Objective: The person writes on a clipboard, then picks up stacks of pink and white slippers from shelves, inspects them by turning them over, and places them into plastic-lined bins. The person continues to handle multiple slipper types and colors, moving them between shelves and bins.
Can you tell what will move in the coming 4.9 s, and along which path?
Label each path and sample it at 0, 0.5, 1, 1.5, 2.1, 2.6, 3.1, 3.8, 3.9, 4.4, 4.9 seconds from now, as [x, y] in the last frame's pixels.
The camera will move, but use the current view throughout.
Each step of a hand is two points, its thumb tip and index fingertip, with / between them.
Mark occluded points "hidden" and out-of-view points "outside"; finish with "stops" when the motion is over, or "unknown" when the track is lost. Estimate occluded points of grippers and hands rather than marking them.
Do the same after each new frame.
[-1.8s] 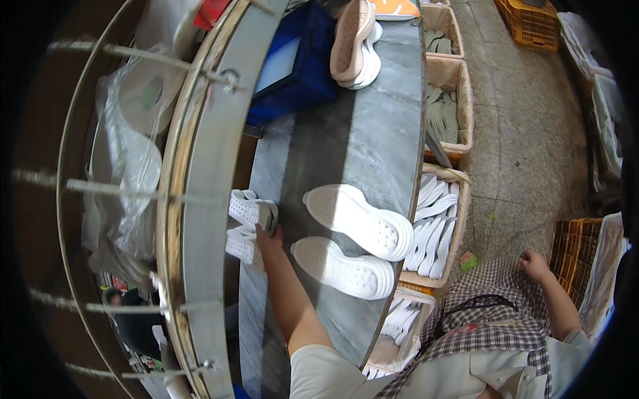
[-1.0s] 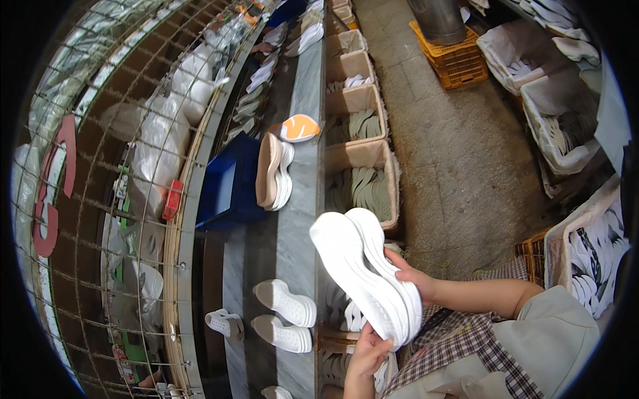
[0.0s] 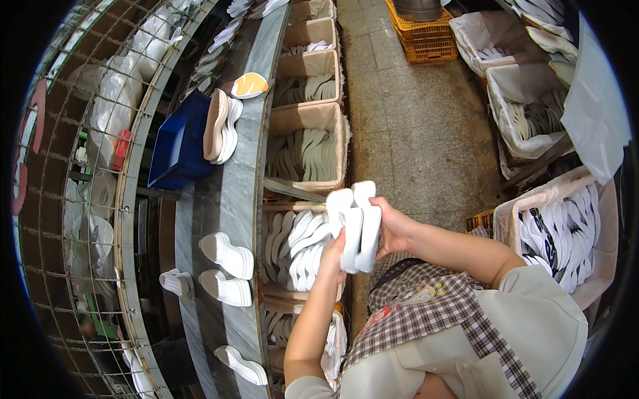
white shoe sole with grey tread: [344, 229] [314, 227] [306, 225] [270, 238] [283, 245] [195, 246] [201, 232] stops
white shoe sole with grey tread: [367, 225] [337, 207] [325, 203] [357, 159] [301, 223] [213, 240] [216, 231] stops
white shoe sole with grey tread: [176, 284] [176, 284] [176, 284] [176, 284] [176, 284] [176, 284] [176, 284] [162, 251] [161, 241] [288, 178] [342, 205]
white shoe sole with grey tread: [181, 278] [181, 278] [181, 278] [181, 278] [181, 278] [181, 278] [181, 278] [167, 245] [169, 231] [320, 165] [363, 206]
left hand: [346, 230]/[350, 223] [325, 227]/[323, 211] [312, 214]/[325, 206] [265, 242]/[288, 207] [286, 231]/[302, 217] [192, 229]/[205, 227] [178, 271]/[180, 279] [168, 265]/[171, 259] [170, 263]/[174, 254] [295, 218]/[291, 196] [343, 202]/[355, 199]
right hand: [370, 200]/[353, 221] [357, 230]/[340, 208] [357, 219]/[334, 204] [395, 157]/[357, 164] [331, 234]/[311, 219] [350, 241]/[347, 234] [323, 227]/[319, 234] [302, 230]/[301, 229] [285, 219]/[282, 211] [331, 161]/[318, 149] [367, 169]/[350, 188]

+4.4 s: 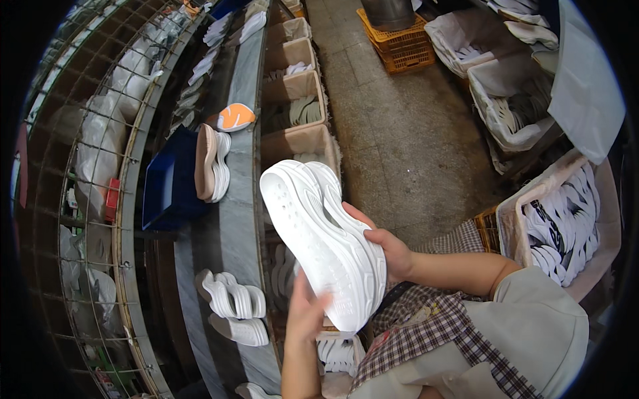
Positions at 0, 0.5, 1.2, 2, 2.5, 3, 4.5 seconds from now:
white shoe sole with grey tread: [315, 247] [365, 255] [320, 258] [296, 289] [309, 291] [224, 365] hidden
white shoe sole with grey tread: [347, 229] [385, 252] [340, 227] [367, 207] [335, 253] [233, 348] hidden
left hand: [329, 288]/[315, 259] [364, 249]/[374, 243] [336, 256]/[325, 238] [301, 287]/[318, 271] [312, 279]/[329, 258] [218, 355]/[226, 342] outside
right hand: [363, 228]/[339, 208] [387, 217]/[370, 236] [384, 266]/[354, 234] [403, 204]/[370, 214] [389, 272]/[354, 256] [384, 297]/[374, 284] outside

